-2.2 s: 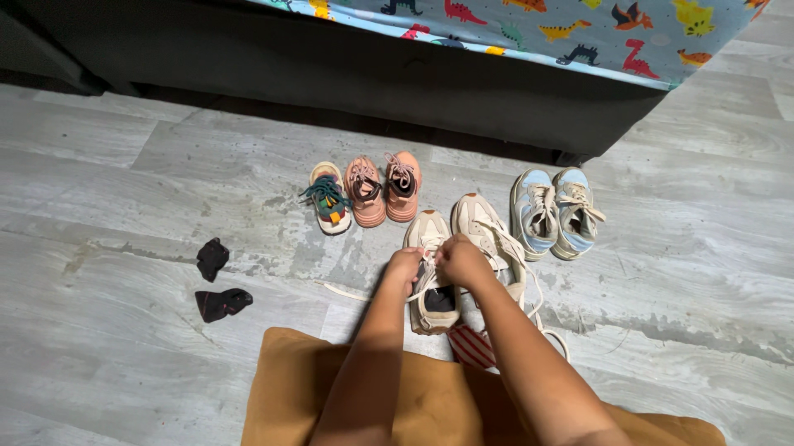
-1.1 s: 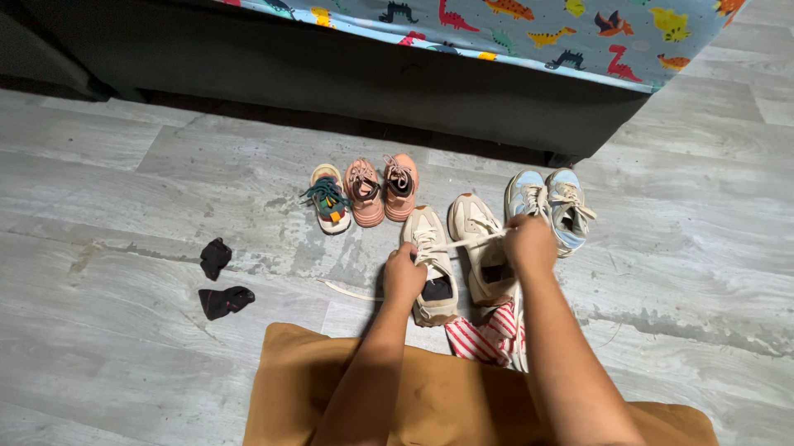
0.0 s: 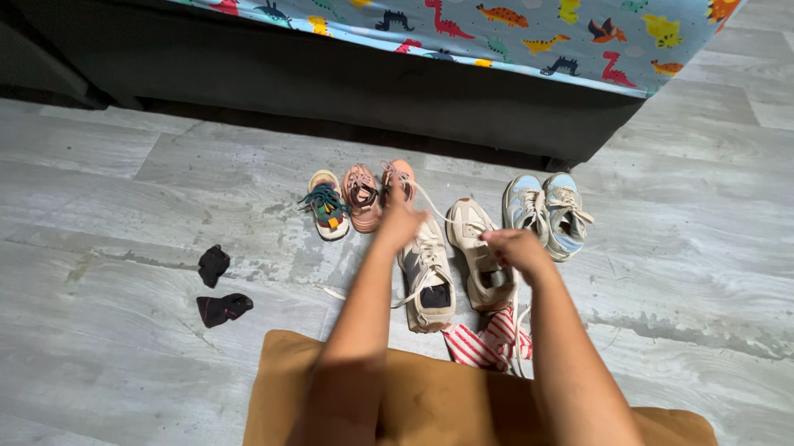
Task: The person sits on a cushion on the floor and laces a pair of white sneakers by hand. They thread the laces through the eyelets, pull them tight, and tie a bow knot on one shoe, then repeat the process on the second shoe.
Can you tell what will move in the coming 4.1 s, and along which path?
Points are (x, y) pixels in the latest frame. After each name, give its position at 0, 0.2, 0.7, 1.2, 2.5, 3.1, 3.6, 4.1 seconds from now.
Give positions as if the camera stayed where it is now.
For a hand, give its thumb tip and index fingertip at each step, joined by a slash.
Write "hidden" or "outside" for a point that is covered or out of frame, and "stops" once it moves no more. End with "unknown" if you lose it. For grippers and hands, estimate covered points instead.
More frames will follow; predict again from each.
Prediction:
white shoelace: (437, 217) (436, 210) (437, 229) (438, 234) (438, 244) (454, 238) (463, 213) (437, 213)
left hand: (424, 213)/(398, 178) (436, 250)/(441, 240) (431, 262)/(431, 258) (434, 265)/(432, 259) (437, 246)/(424, 246) (451, 165)/(465, 169) (465, 171)/(480, 178) (408, 143)/(424, 153)
right hand: (486, 238)/(485, 242) (467, 244)/(465, 248) (448, 252)/(446, 256) (449, 258)/(448, 257) (445, 280)/(453, 260) (445, 282)/(454, 260) (440, 265)/(445, 246) (467, 189)/(457, 192)

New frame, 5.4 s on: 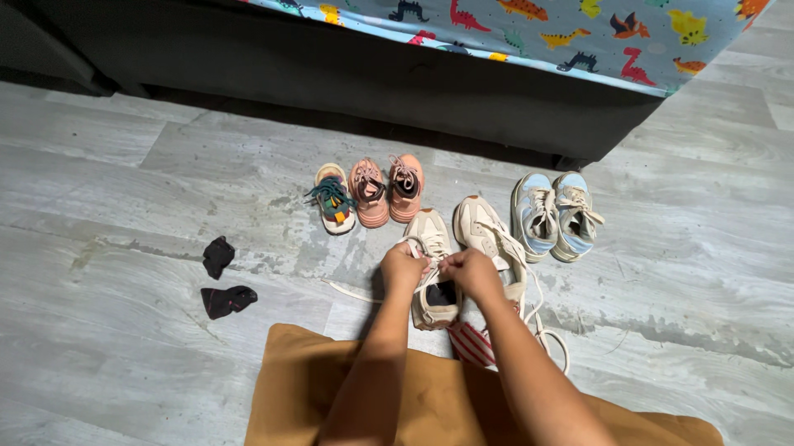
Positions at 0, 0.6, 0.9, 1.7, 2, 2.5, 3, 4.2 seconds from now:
white shoelace: (429, 259) (430, 260) (431, 261) (438, 249) (443, 254) (432, 281) (433, 277) (429, 298)
left hand: (429, 257)/(421, 259) (425, 255)/(420, 251) (428, 257)/(426, 252) (434, 276)/(418, 258) (436, 280)/(416, 249) (434, 275)/(435, 255) (431, 275)/(429, 265) (421, 283)/(431, 267)
right hand: (446, 270)/(445, 265) (436, 273)/(440, 265) (435, 272)/(441, 267) (468, 208)/(462, 215) (483, 224)/(475, 233) (454, 282)/(455, 278) (449, 289)/(441, 270) (464, 307)/(468, 299)

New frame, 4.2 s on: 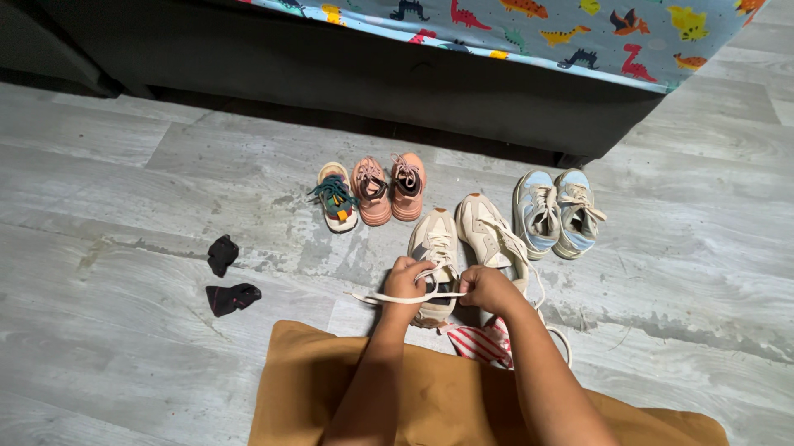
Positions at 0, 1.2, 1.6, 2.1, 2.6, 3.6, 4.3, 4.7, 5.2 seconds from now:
white shoelace: (429, 294) (435, 270) (435, 270) (435, 266) (435, 264) (436, 247) (429, 255) (427, 248) (427, 244)
left hand: (422, 279)/(431, 264) (427, 262)/(429, 253) (434, 273)/(426, 253) (427, 265)/(416, 252) (427, 267)/(426, 255) (446, 243)/(431, 234) (412, 244)/(414, 234) (413, 211)/(411, 210) (413, 192)/(411, 196)
right hand: (464, 303)/(468, 295) (467, 274)/(463, 268) (449, 276)/(453, 258) (452, 276)/(454, 270) (453, 277)/(458, 265) (445, 269)/(449, 258) stops

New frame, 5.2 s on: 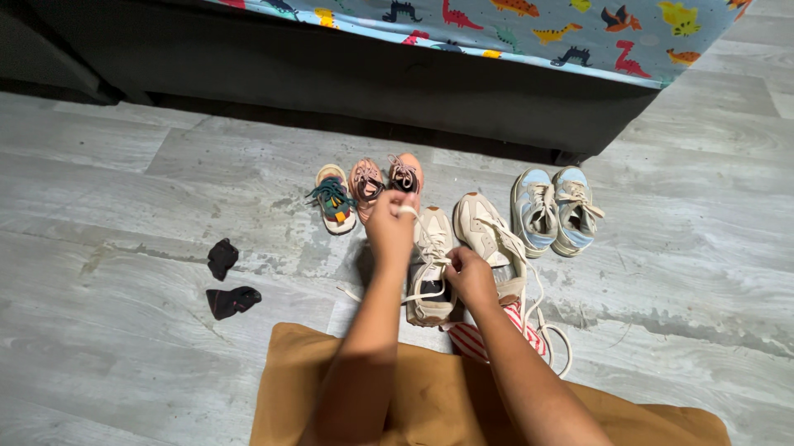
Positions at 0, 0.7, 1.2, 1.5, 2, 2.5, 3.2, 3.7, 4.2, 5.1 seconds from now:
white shoelace: (427, 247) (433, 257) (445, 256) (446, 254) (446, 255) (440, 257) (443, 254) (439, 260) (436, 259) (427, 251)
left hand: (411, 195)/(410, 199) (421, 250)/(415, 212) (443, 271)/(441, 277) (445, 264)/(445, 262) (447, 269)/(441, 270) (432, 264)/(431, 261) (431, 271)/(431, 234) (435, 275)/(435, 269) (440, 269)/(436, 266) (442, 259)/(433, 269)

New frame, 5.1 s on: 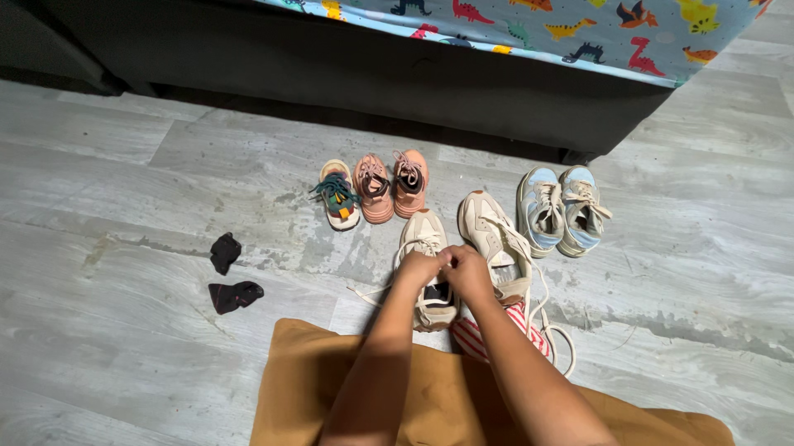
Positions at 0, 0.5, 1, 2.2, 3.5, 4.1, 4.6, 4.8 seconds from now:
white shoelace: (428, 250) (431, 228) (434, 260) (441, 251) (434, 221) (439, 251) stops
left hand: (443, 259)/(434, 268) (435, 249)/(444, 227) (427, 268)/(427, 263) (445, 250)/(440, 259) (399, 210)/(406, 209) (433, 247)/(439, 248) stops
right hand: (443, 267)/(445, 256) (451, 265)/(454, 252) (452, 270)/(453, 254) (452, 253)/(455, 248) (464, 253)/(471, 250) (448, 271)/(447, 265) stops

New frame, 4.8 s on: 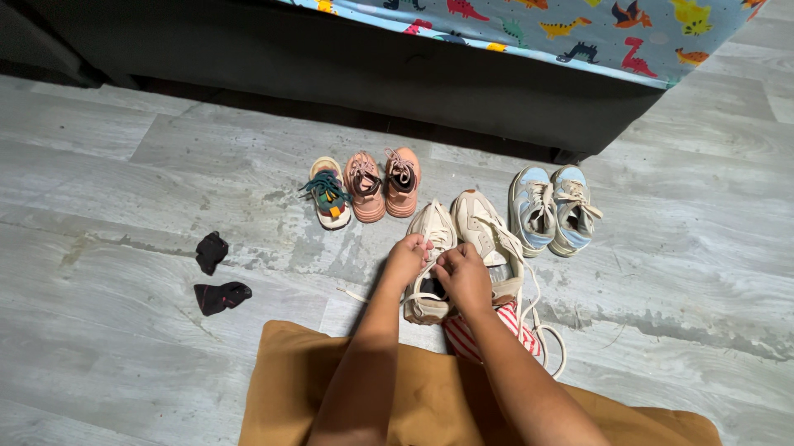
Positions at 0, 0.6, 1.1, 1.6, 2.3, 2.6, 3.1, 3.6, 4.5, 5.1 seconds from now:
white shoelace: (432, 251) (432, 248) (434, 247) (433, 255) (421, 278) (421, 263) (442, 237) (455, 208) stops
left hand: (426, 245)/(431, 249) (435, 259)/(431, 243) (428, 281)/(410, 256) (433, 276)/(420, 251) (414, 323)/(444, 307) (428, 293)/(439, 293) (438, 211)/(442, 211) (475, 177)/(491, 171) (447, 214)/(450, 218) (459, 215)/(453, 206)
right hand: (435, 268)/(442, 263) (437, 267)/(440, 263) (454, 228)/(454, 231) (456, 221)/(449, 224) (438, 301)/(434, 290) (431, 310)/(431, 299) (482, 202)/(474, 195) (454, 199)/(452, 200) (472, 231)/(465, 222) (468, 208)/(468, 196)

